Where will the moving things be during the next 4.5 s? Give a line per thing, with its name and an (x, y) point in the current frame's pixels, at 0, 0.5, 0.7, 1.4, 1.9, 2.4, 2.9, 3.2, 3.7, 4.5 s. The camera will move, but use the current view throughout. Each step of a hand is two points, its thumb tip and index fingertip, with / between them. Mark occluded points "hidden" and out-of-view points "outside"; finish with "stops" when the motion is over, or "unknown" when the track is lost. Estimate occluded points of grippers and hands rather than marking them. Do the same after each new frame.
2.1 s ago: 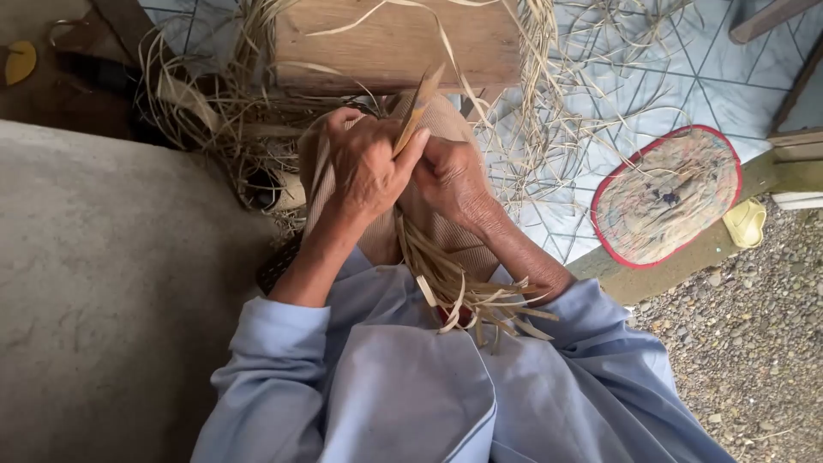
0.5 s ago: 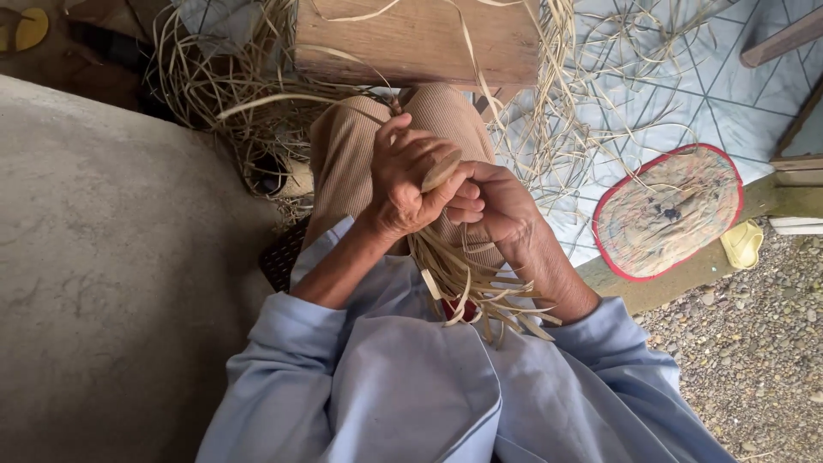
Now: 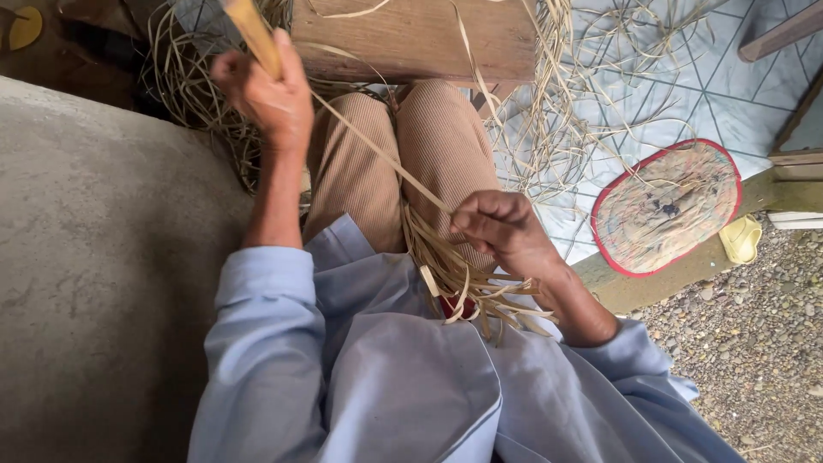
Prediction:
flat bamboo scraper stick: (264, 49) (426, 114) (457, 136) (274, 48) (453, 119) (54, 44) (378, 106) (464, 137) (357, 94) (413, 119)
long dried palm leaf strip: (379, 152) (436, 179) (449, 182) (412, 128) (523, 94) (355, 85) (438, 152) (440, 127) (458, 169) (353, 95)
left hand: (279, 33)/(286, 63) (445, 134)/(409, 167) (465, 147)/(436, 172) (286, 33)/(289, 73) (488, 160)/(488, 150) (120, 90)/(115, 92) (409, 123)/(413, 132) (483, 156)/(451, 181) (383, 104)/(376, 133) (424, 131)/(402, 165)
right hand: (459, 218)/(456, 230) (452, 191)/(455, 207) (452, 187)/(460, 204) (532, 181)/(524, 180) (513, 138)/(507, 128) (770, 91)/(779, 81) (463, 185)/(447, 162) (453, 186)/(454, 191) (549, 204)/(545, 204) (428, 187)/(428, 178)

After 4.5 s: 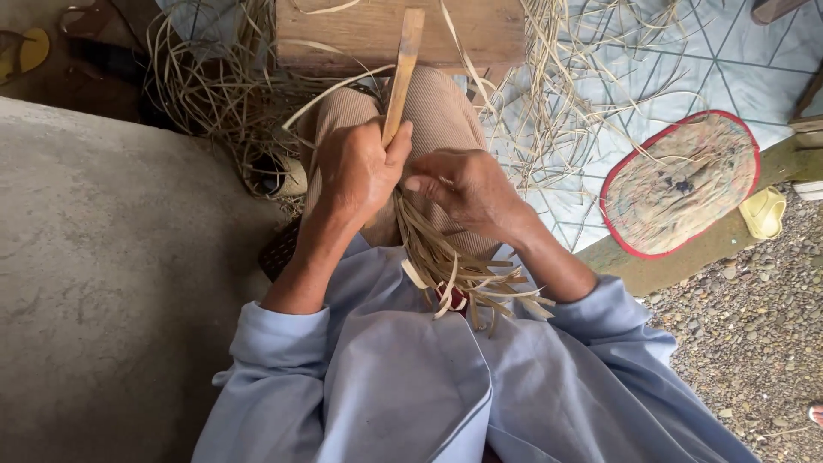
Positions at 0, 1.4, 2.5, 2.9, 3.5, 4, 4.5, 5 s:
flat bamboo scraper stick: (396, 109) (345, 91) (349, 111) (245, 76) (362, 83) (294, 90) (410, 106) (240, 76)
long dried palm leaf strip: (332, 90) (430, 157) (415, 148) (382, 158) (425, 162) (384, 148) (421, 168) (385, 155)
left hand: (407, 121)/(389, 157) (363, 93)/(358, 126) (371, 98)/(349, 92) (271, 86)/(267, 80) (383, 102)/(379, 127) (313, 103)/(315, 129) (420, 120)/(407, 150) (261, 79)/(252, 111)
right hand: (413, 178)/(413, 169) (505, 188)/(500, 184) (446, 165)/(440, 177) (479, 191)/(479, 201) (475, 186)/(472, 193) (578, 125)/(573, 99) (429, 177)/(433, 190) (507, 192)/(508, 201)

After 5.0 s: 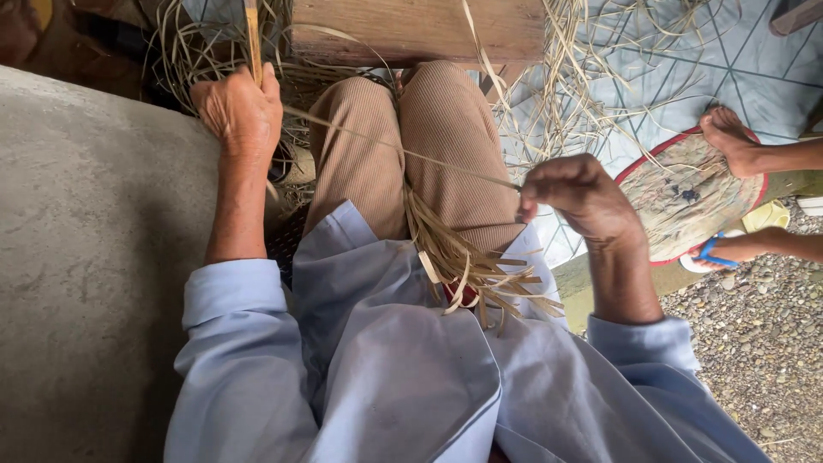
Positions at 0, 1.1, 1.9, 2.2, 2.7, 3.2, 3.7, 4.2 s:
flat bamboo scraper stick: (256, 62) (250, 55) (303, 64) (411, 92) (381, 73) (265, 62) (435, 175) (185, 62)
long dried palm leaf strip: (399, 149) (376, 160) (427, 154) (433, 161) (419, 165) (404, 162) (468, 199) (388, 154)
left hand: (277, 66)/(266, 98) (276, 54)/(280, 85) (325, 72)/(315, 98) (422, 113)/(406, 131) (390, 84)/(378, 116) (281, 61)/(272, 98) (459, 146)/(445, 150) (201, 55)/(215, 89)
right hand: (522, 194)/(522, 203) (460, 204)/(467, 219) (535, 192)/(530, 192) (478, 155)/(472, 134) (455, 190)/(455, 203) (522, 206)/(523, 219) (457, 167)/(455, 179) (531, 206)/(531, 220)

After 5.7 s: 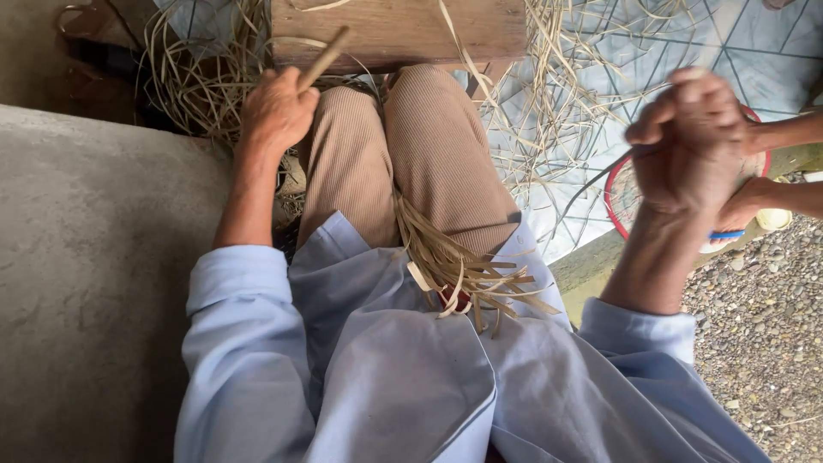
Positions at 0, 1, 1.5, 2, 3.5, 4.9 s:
flat bamboo scraper stick: (312, 72) (384, 21) stops
long dried palm leaf strip: (592, 184) (442, 83) (424, 135) (360, 5) (416, 38) (327, 66)
left hand: (310, 88)/(302, 94) (466, 113)/(464, 99) (397, 141)/(389, 151) (248, 81)/(260, 71) (225, 87)/(224, 75) (133, 119)/(158, 89)
right hand: (684, 86)/(686, 85) (484, 116)/(476, 109) (479, 120)/(471, 116) (511, 111)/(504, 118) (488, 112)/(476, 110) (484, 113)/(482, 109)

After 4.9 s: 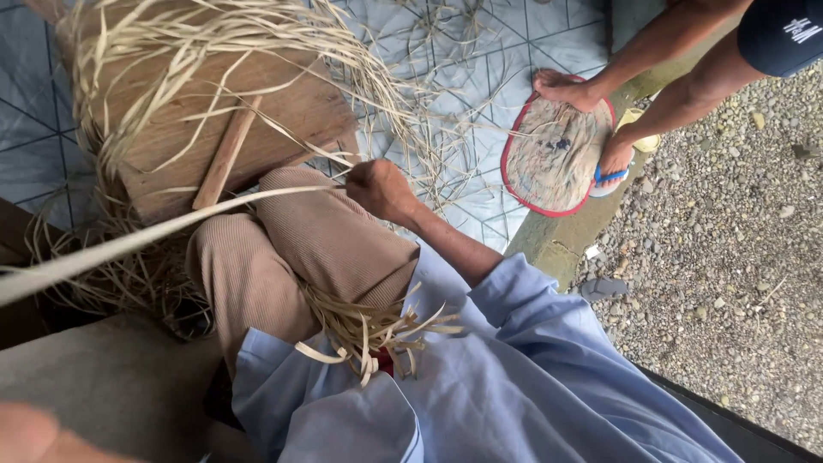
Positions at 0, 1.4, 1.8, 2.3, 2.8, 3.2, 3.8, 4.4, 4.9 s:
long dried palm leaf strip: (180, 221) (287, 258) (304, 278) (303, 292) (302, 289) (302, 290) (304, 288) (302, 287) (298, 279)
left hand: outside/(16, 318) (282, 263)/(279, 260) (301, 289)/(300, 282) (299, 293)/(300, 288) (299, 290)/(299, 286) (301, 290)/(300, 286) (307, 287)/(308, 287) (307, 285)/(309, 286) (299, 278)/(303, 281)
right hand: (347, 190)/(345, 187) (294, 257)/(294, 263) (308, 272)/(307, 274) (306, 291)/(308, 289) (302, 293)/(303, 291) (301, 293)/(304, 290) (306, 288)/(310, 287) (302, 287)/(306, 286) (290, 279)/(294, 279)

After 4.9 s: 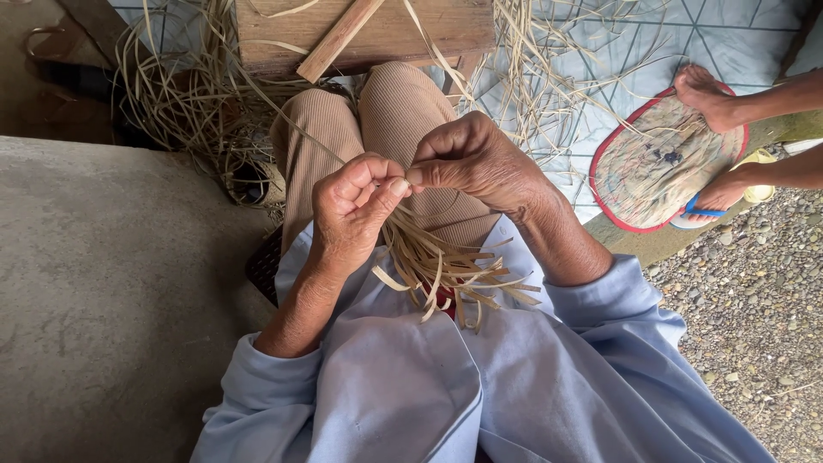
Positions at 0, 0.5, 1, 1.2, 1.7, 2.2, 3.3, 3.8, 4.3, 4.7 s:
long dried palm leaf strip: (406, 183) (404, 181) (407, 180) (404, 177) (382, 163) (387, 170) (394, 165) (400, 173) stops
left hand: (409, 182)/(410, 186) (408, 182)/(408, 187) (406, 181)/(408, 182) (406, 177)/(406, 180) (380, 169)/(381, 164) (379, 168)/(381, 168) (390, 167)/(388, 160) (382, 179)/(390, 178) (385, 166)/(391, 172) (395, 173)/(392, 185)
right hand: (400, 179)/(402, 180) (399, 181)/(401, 179) (402, 179)/(400, 178) (403, 174)/(401, 173) (395, 169)/(398, 146) (390, 174)/(390, 162) (398, 163)/(400, 161) stops

